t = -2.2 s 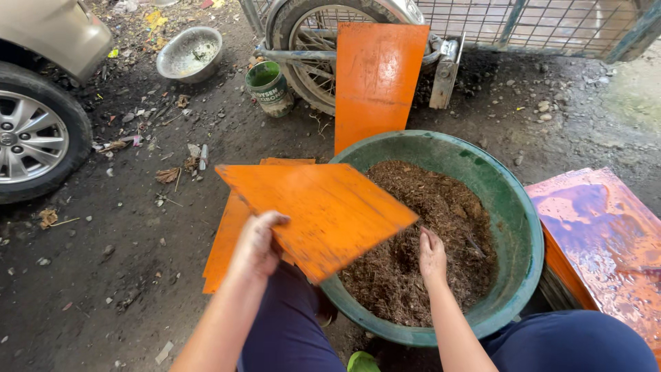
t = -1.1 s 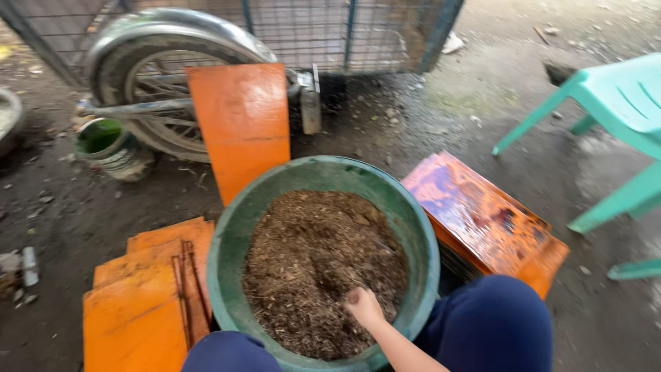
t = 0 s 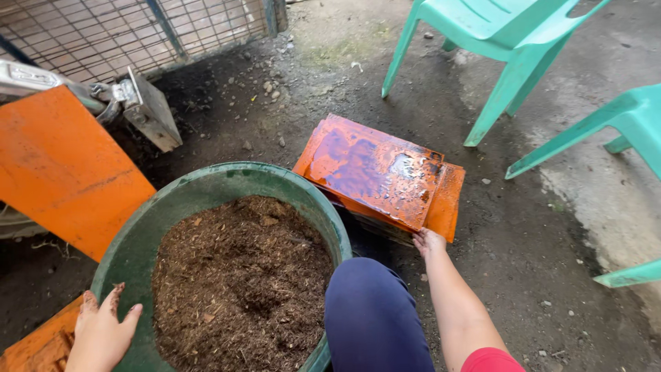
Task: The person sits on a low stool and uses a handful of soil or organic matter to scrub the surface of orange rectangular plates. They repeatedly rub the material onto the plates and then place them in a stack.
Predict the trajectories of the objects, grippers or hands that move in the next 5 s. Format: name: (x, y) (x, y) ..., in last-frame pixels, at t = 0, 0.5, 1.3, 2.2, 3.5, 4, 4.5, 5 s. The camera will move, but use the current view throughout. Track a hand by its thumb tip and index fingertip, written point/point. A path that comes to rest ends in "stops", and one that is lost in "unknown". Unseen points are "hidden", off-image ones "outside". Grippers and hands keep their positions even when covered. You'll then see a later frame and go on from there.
orange rectangular plate: (372, 172) (372, 171) (373, 168) (352, 98) (123, 337) (137, 316) (179, 336) (160, 350)
handful of brown soil: hidden hidden hidden hidden hidden (271, 343) (251, 290) (188, 329)
left hand: (141, 305)/(120, 284) (151, 304)/(130, 285) (164, 296)/(140, 277) (186, 277)/(174, 269) outside/(79, 368) (104, 346)/(94, 336) outside/(113, 357) outside
right hand: (419, 219)/(413, 216) (417, 213)/(420, 213) (424, 190)/(425, 193) (453, 105)/(443, 91) outside/(247, 359) outside/(259, 355) (240, 315)/(252, 276) (163, 336)/(179, 316)

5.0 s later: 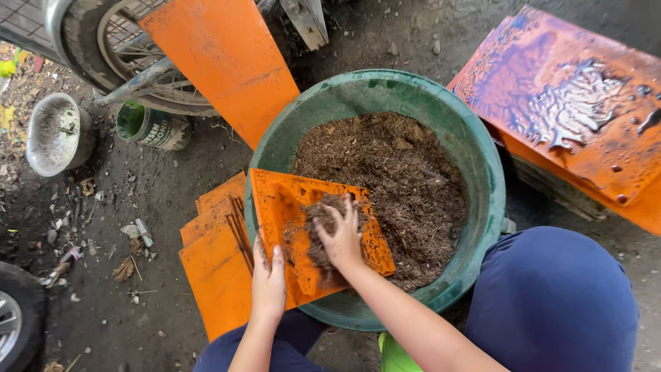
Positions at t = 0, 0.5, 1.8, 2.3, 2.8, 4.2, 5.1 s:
orange rectangular plate: (310, 232) (305, 233) (299, 242) (304, 232) (303, 234) (313, 233) (309, 226)
handful of brown soil: (330, 222) (365, 241) (301, 182) (284, 257) (385, 221) (420, 204) (435, 239)
left hand: (276, 248)/(262, 232) (270, 252)/(259, 235) (274, 261)/(254, 239) (224, 236)/(249, 223) (253, 238)/(248, 224) (276, 220)/(265, 209) (278, 220)/(269, 207)
right hand: (312, 222)/(324, 208) (358, 233)/(370, 229) (296, 184)/(299, 176) (283, 272)/(274, 253) (381, 200)/(390, 193) (411, 204)/(412, 194) (423, 264)/(433, 222)

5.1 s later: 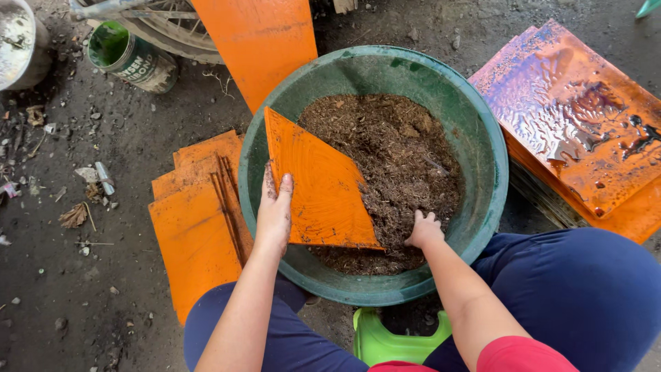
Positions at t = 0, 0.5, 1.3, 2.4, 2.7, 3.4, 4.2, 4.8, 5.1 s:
orange rectangular plate: (315, 188) (314, 194) (303, 193) (309, 185) (291, 190) (301, 195) (328, 174) (321, 183) (325, 187)
handful of brown soil: (418, 224) (393, 195) (341, 189) (292, 176) (323, 175) (367, 225) (324, 182) (320, 114) (351, 147)
left hand: (287, 176)/(274, 162) (285, 178)/(270, 164) (261, 194)/(252, 179) (255, 182)/(250, 170) (241, 187)/(240, 180) (243, 194)/(243, 185) (299, 173)/(292, 156) (305, 180)/(289, 168) (309, 200)/(294, 184)
right hand: (403, 246)/(418, 208) (389, 212)/(402, 186) (335, 171)/(346, 171) (289, 191)/(288, 175) (323, 172)/(321, 162) (365, 229)/(367, 211) (327, 185)/(324, 172) (318, 107)/(315, 104) (348, 130)/(349, 137)

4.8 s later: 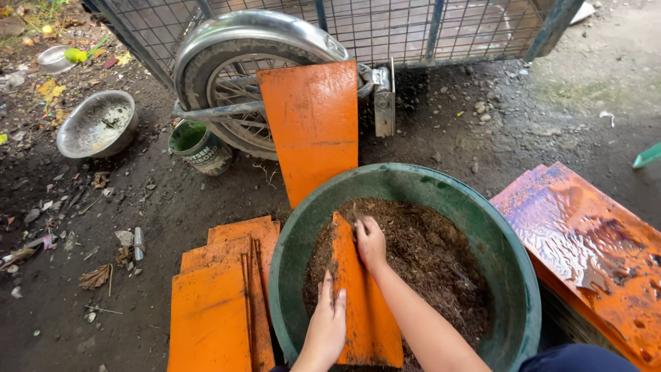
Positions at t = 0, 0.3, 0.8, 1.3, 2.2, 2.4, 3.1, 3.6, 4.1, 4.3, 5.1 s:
orange rectangular plate: (356, 295) (360, 300) (343, 314) (348, 307) (355, 301) (358, 301) (341, 302) (324, 296) (316, 298) (315, 298) (366, 283)
handful of brown soil: (359, 225) (383, 258) (387, 280) (402, 310) (348, 319) (347, 253) (393, 336) (318, 342) (325, 324) (332, 277) (417, 358)
left hand: (342, 291)/(325, 273) (343, 313)/(329, 291) (300, 326)/(289, 307) (308, 319)/(297, 301) (296, 291)/(316, 274) (305, 288)/(318, 271) (290, 303)/(287, 285) (266, 282)/(260, 265) (252, 274)/(251, 262) (254, 277)/(251, 264) (334, 273)/(325, 249)
right hand: (358, 219)/(355, 216) (381, 241)/(381, 248) (385, 271)/(387, 266) (399, 314)/(397, 298) (354, 327)/(347, 306) (333, 268)/(336, 249) (387, 319)/(392, 317) (331, 343)/(330, 322) (315, 326)/(328, 311) (324, 277)/(328, 260) outside/(405, 345)

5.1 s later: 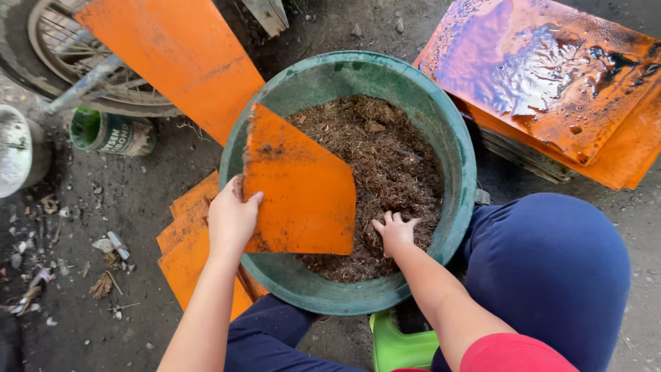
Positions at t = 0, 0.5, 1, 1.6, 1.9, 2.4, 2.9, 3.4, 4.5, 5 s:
orange rectangular plate: (297, 188) (312, 176) (300, 209) (302, 231) (315, 226) (311, 223) (308, 230) (306, 229) (286, 223) (285, 220)
handful of brown soil: (388, 227) (411, 194) (408, 208) (320, 209) (287, 212) (267, 195) (291, 173) (326, 149) (307, 217) (314, 232)
left hand: (260, 192)/(245, 174) (246, 202)/(246, 172) (229, 213)/(235, 182) (242, 216)/(223, 212) (248, 211)/(243, 199) (246, 214)/(248, 200) (252, 226)/(243, 211) (257, 234)/(246, 218) (215, 212)/(212, 203) (214, 205)/(211, 194)
right hand: (389, 257)/(376, 221) (402, 204)/(403, 190) (409, 220)/(397, 202) (314, 226)/(313, 189) (286, 231)/(279, 203) (260, 205)/(253, 180) (280, 180)/(287, 161) (318, 150)/(320, 134) (299, 229)/(294, 209) (303, 251)/(304, 229)

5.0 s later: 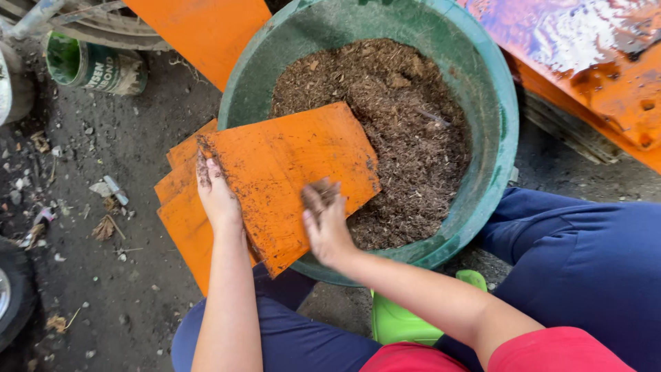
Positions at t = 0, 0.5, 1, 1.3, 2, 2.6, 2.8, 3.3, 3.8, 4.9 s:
orange rectangular plate: (289, 181) (285, 184) (294, 184) (304, 179) (295, 172) (301, 168) (303, 168) (303, 165) (286, 178) (281, 190)
handful of brown soil: (319, 196) (334, 156) (388, 177) (398, 192) (290, 203) (259, 166) (288, 211) (288, 232) (290, 191) (353, 127)
left hand: (210, 162)/(207, 148) (206, 169)/(202, 158) (206, 178)/(206, 168) (223, 167)/(226, 163) (243, 182)/(230, 162) (253, 176)/(245, 154) (253, 173)/(248, 155) (246, 174)/(238, 158) (221, 195)/(214, 182) (229, 212)/(220, 209)
right hand: (307, 216)/(309, 192) (326, 167)/(326, 143) (388, 192)/(385, 163) (396, 218)/(396, 184) (274, 210)/(283, 177) (260, 172)/(250, 147) (296, 225)/(279, 203) (301, 253)/(286, 231) (289, 209)/(282, 187) (350, 129)/(350, 114)

